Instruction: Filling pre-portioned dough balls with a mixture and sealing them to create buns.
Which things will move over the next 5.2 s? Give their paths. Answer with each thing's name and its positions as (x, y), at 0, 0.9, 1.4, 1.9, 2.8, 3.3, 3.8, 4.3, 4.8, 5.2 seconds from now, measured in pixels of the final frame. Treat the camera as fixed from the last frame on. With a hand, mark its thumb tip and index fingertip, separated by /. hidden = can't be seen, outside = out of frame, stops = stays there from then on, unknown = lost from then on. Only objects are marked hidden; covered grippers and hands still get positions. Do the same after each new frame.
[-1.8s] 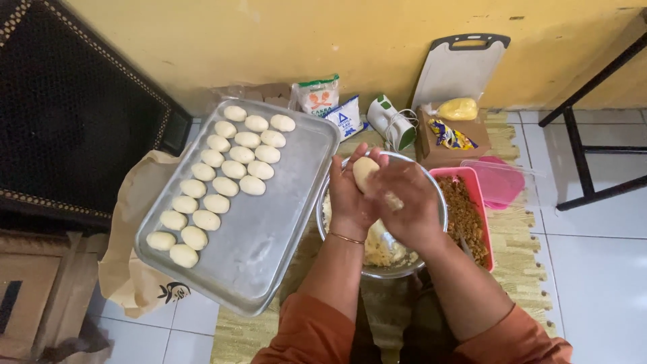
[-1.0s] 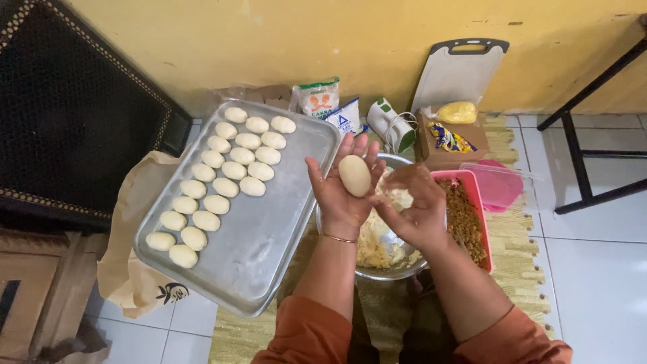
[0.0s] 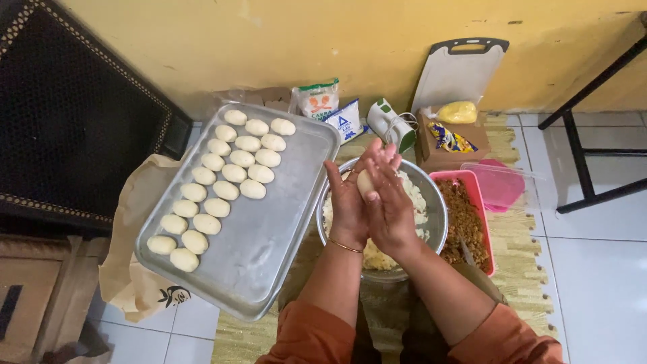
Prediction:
oval pale dough ball: (366, 183) (365, 190) (372, 189) (394, 189) (399, 186) (394, 181) (398, 186) (390, 180) (398, 179) (396, 178)
left hand: (322, 162)/(376, 141) (322, 161)/(369, 143) (328, 163)/(373, 145) (308, 165)/(346, 148) (325, 158)/(348, 151) (323, 158)/(346, 151) (326, 159)/(346, 151) (327, 159)/(347, 152) (422, 207)/(389, 144) (416, 199)/(380, 142)
right hand: (368, 193)/(365, 160) (369, 190)/(368, 170) (359, 191)/(365, 165) (404, 159)/(388, 162) (417, 154)/(394, 160) (415, 154)/(392, 151) (416, 152)/(393, 159) (413, 151)/(388, 151) (410, 156)/(392, 161) (409, 151)/(390, 156)

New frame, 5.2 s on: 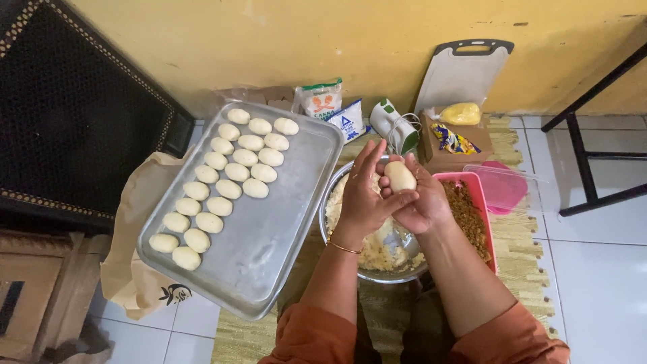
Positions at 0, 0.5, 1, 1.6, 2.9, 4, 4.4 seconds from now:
left hand: (420, 199)/(384, 141) (404, 193)/(405, 168) (413, 194)/(406, 172) (412, 189)/(375, 140) (406, 179)/(357, 131) (339, 158)/(344, 145) (339, 158)/(344, 146)

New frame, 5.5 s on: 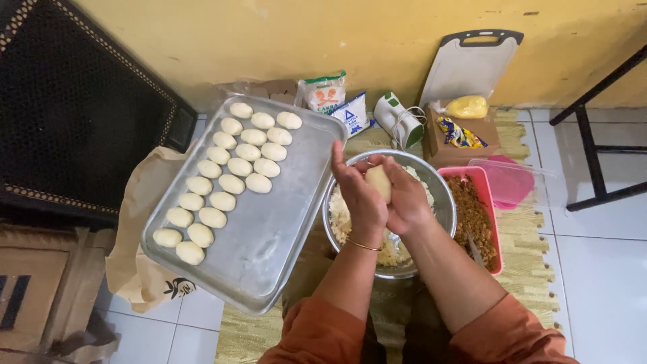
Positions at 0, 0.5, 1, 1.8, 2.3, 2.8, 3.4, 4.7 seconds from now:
oval pale dough ball: (378, 184) (379, 180) (378, 180) (360, 169) (365, 166) (365, 169) (365, 165) (370, 190)
left hand: (343, 169)/(332, 143) (302, 172)/(306, 146) (342, 152)/(361, 144) (335, 154)/(353, 147) (343, 153)/(360, 141) (342, 156)/(365, 144) (347, 156)/(365, 148) (330, 156)/(369, 137)
right hand: (393, 159)/(374, 160) (396, 154)/(377, 152) (401, 153)/(375, 146) (363, 189)/(372, 167) (375, 176)/(379, 165) (376, 171)/(379, 169) (377, 174)/(378, 160) (357, 194)/(359, 170)

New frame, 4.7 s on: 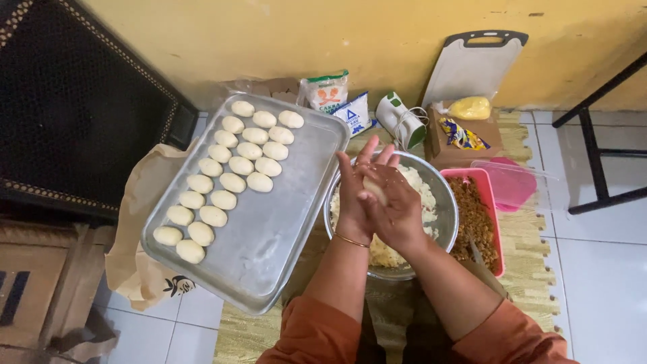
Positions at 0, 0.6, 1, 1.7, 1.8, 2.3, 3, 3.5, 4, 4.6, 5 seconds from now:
left hand: (333, 155)/(373, 137) (333, 156)/(379, 136) (325, 159)/(377, 132) (334, 158)/(381, 140) (333, 157)/(385, 137) (325, 162)/(380, 138) (330, 160)/(383, 139) (345, 156)/(382, 148) (337, 159)/(379, 144) (321, 165)/(380, 135) (344, 158)/(383, 146)
right hand: (361, 194)/(363, 170) (373, 195)/(360, 167) (361, 193)/(363, 170) (410, 185)/(388, 153) (391, 183)/(381, 153) (392, 191)/(388, 151) (420, 191)/(382, 163) (387, 178)/(379, 159) (405, 201)/(371, 164) (412, 190)/(396, 142) (380, 191)/(381, 156)

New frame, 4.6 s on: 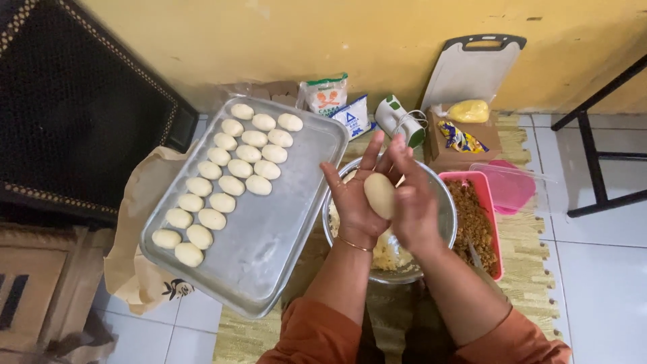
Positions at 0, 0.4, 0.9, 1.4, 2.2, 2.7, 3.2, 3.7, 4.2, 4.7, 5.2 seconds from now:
oval pale dough ball: (380, 195) (379, 181) (380, 193) (377, 185) (378, 186) (375, 197) (399, 182) (402, 181) (372, 186) (377, 187) (396, 198)
left hand: (318, 166)/(378, 136) (342, 158)/(381, 147) (319, 167)/(379, 138) (336, 161)/(376, 149) (324, 162)/(379, 141) (322, 161)/(377, 136) (299, 169)/(337, 143) (342, 155)/(364, 148) (326, 160)/(380, 142) (329, 164)/(382, 145) (349, 168)/(378, 152)
right hand: (409, 191)/(393, 143) (377, 191)/(379, 157) (404, 205)/(394, 149) (408, 174)/(393, 153) (391, 203)/(386, 151) (427, 203)/(387, 156) (428, 153)/(389, 150) (422, 151)/(401, 151) (388, 192)/(379, 153) (394, 199)/(384, 161) (384, 194)/(390, 168)

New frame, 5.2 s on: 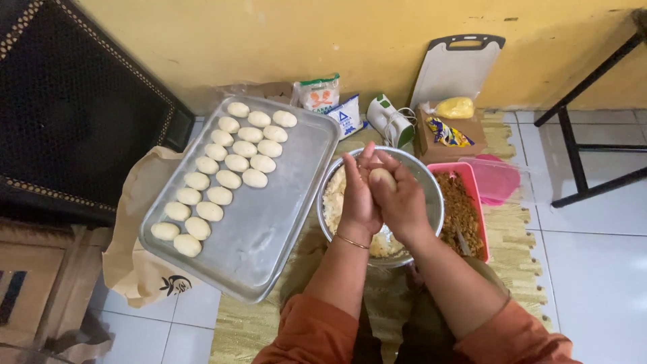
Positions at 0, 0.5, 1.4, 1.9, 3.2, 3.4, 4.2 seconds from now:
oval pale dough ball: (382, 181) (384, 185) (272, 207) (238, 201) stops
left hand: (340, 156)/(367, 142) (362, 169)/(371, 162) (250, 200)/(253, 191) (226, 204)/(222, 201) (274, 196)/(273, 181) (367, 181)/(363, 166) (369, 176)/(366, 167)
right hand: (373, 179)/(379, 156) (396, 155)/(377, 163) (259, 204)/(259, 190) (238, 210)/(238, 192) (326, 176)/(327, 165) (376, 206)/(380, 203) (392, 248)/(394, 241)

